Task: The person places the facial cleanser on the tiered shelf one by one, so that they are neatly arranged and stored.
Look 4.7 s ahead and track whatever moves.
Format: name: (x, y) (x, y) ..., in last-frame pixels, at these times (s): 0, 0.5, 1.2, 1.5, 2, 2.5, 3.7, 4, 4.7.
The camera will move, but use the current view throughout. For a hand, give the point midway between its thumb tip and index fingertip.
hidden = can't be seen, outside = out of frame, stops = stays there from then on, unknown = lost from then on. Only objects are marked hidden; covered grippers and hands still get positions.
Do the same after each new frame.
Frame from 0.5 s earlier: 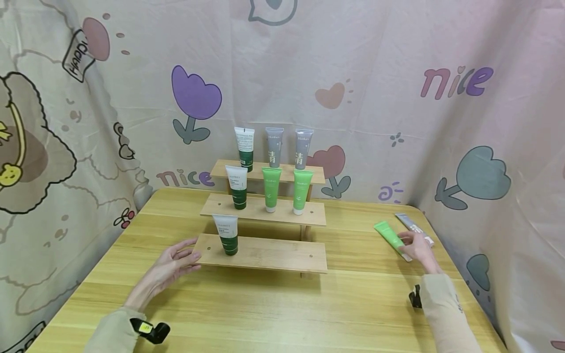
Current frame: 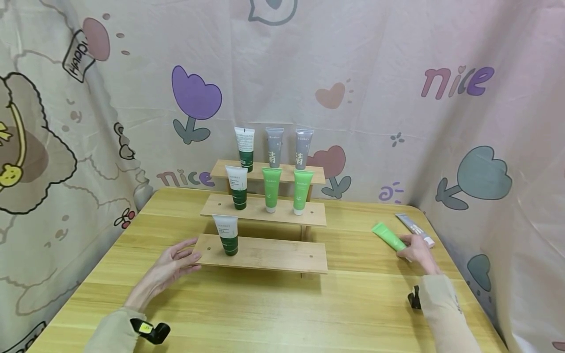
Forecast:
light green cleanser tube: (392, 240) (391, 239) (389, 233) (386, 230) (381, 224) (374, 218) (356, 212) (350, 211) (333, 211)
right hand: (397, 249) (398, 248) (393, 243) (389, 240) (382, 232) (374, 225) (352, 218) (346, 217) (326, 218)

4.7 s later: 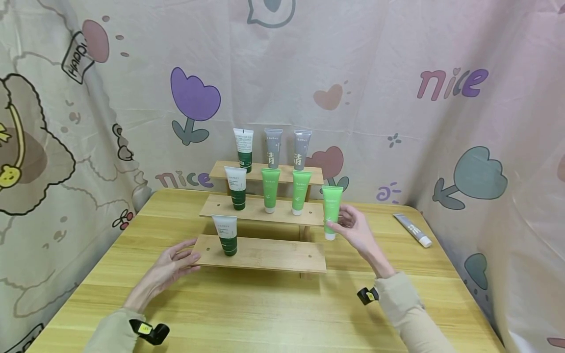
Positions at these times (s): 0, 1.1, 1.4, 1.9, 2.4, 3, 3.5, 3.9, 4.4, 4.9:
light green cleanser tube: (331, 211) (288, 223) (277, 228) (268, 233) stops
right hand: (325, 218) (279, 229) (267, 232) (259, 237) (256, 240) (255, 240) (261, 240) (279, 236) (307, 229) (336, 225)

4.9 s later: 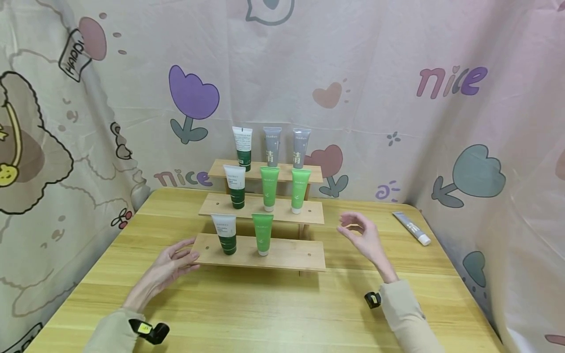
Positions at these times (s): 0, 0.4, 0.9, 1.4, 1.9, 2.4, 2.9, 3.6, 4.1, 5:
gray cleanser tube: (411, 227) (411, 227) (411, 227) (411, 227) (411, 227) (410, 227) (410, 226) (404, 226) (397, 230) (387, 241)
right hand: (336, 224) (361, 226) (378, 232) (394, 237) (401, 238) (403, 239) (405, 240) (405, 240) (401, 239) (395, 246)

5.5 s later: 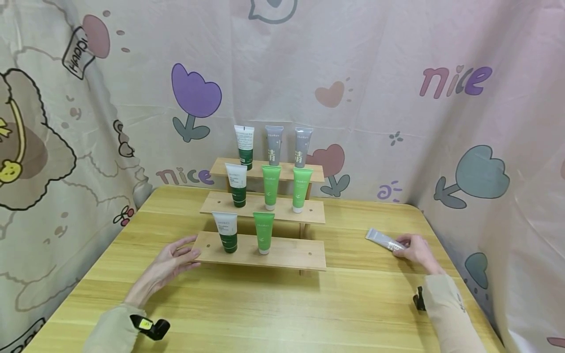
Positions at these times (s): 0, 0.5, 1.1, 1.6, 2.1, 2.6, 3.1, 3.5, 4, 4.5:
gray cleanser tube: (387, 241) (385, 239) (381, 231) (377, 228) (365, 220) (350, 220) (337, 220) (321, 224) (306, 229) (299, 231)
right hand: (393, 250) (391, 249) (383, 242) (373, 235) (360, 229) (344, 228) (327, 229) (312, 233) (296, 236) (288, 237)

